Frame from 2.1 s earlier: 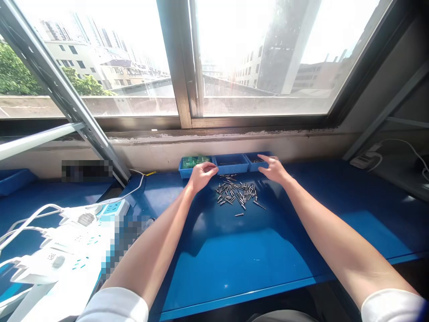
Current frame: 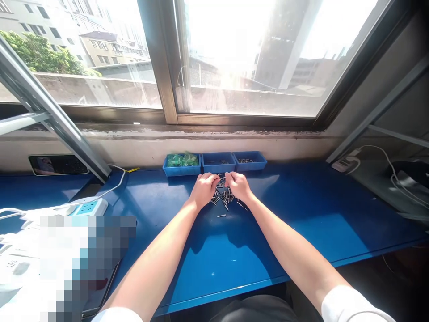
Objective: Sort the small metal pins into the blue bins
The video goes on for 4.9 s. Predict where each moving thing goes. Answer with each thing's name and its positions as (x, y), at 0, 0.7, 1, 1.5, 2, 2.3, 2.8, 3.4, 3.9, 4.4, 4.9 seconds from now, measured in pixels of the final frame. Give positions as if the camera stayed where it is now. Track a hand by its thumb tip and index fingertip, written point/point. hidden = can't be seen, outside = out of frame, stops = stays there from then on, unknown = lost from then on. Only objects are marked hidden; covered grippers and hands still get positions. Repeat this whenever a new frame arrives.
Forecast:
small metal pin: (223, 178) (221, 179) (226, 174) (237, 165) (243, 161) hidden hidden hidden hidden hidden hidden
left hand: (219, 179)/(221, 179) (216, 180)/(218, 179) (211, 179)/(212, 175) (210, 180)/(212, 178) (210, 181)/(211, 180) (210, 181)/(211, 180) (212, 182)/(212, 182) (214, 181)/(215, 178) (220, 183)/(221, 184) stops
right hand: (226, 174)/(226, 184) (226, 180)/(223, 178) (230, 177)/(228, 173) (237, 174)/(236, 164) (241, 170)/(247, 156) (239, 173)/(252, 156) (228, 181)/(229, 177) (228, 177)/(225, 177) (222, 182)/(220, 178) (224, 181)/(223, 185) (226, 184)/(223, 180)

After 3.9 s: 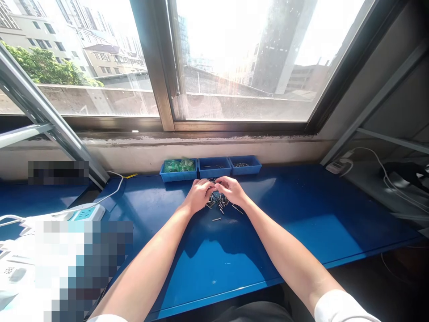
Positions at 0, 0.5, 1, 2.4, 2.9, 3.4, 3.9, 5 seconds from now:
small metal pin: (214, 184) (216, 185) (215, 186) (237, 166) (237, 166) (240, 162) hidden hidden
left hand: (214, 187)/(216, 189) (213, 186)/(214, 186) (212, 185)/(213, 188) (205, 180)/(205, 186) (205, 180)/(204, 185) (203, 182)/(202, 185) (199, 187)/(197, 191) (209, 196)/(205, 190)
right hand: (216, 186)/(214, 183) (218, 185)/(218, 190) (220, 188)/(217, 185) (239, 174)/(239, 166) (238, 174)/(240, 166) (239, 175)/(242, 164) (239, 176)/(247, 160) (217, 192)/(216, 192)

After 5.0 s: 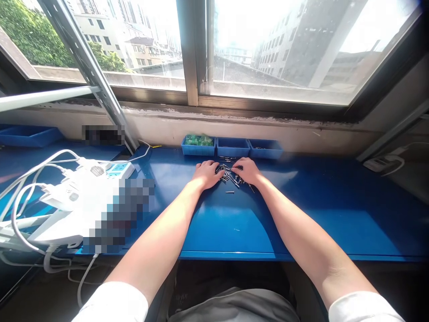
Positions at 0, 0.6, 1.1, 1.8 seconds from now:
small metal pin: hidden (228, 159) (228, 159) (252, 147)
left hand: (224, 170)/(220, 165) (229, 166)/(227, 160) (226, 162)/(228, 162) (216, 161)/(216, 158)
right hand: (232, 168)/(232, 168) (233, 159)/(230, 158) (231, 160)/(228, 158) (254, 154)/(251, 147)

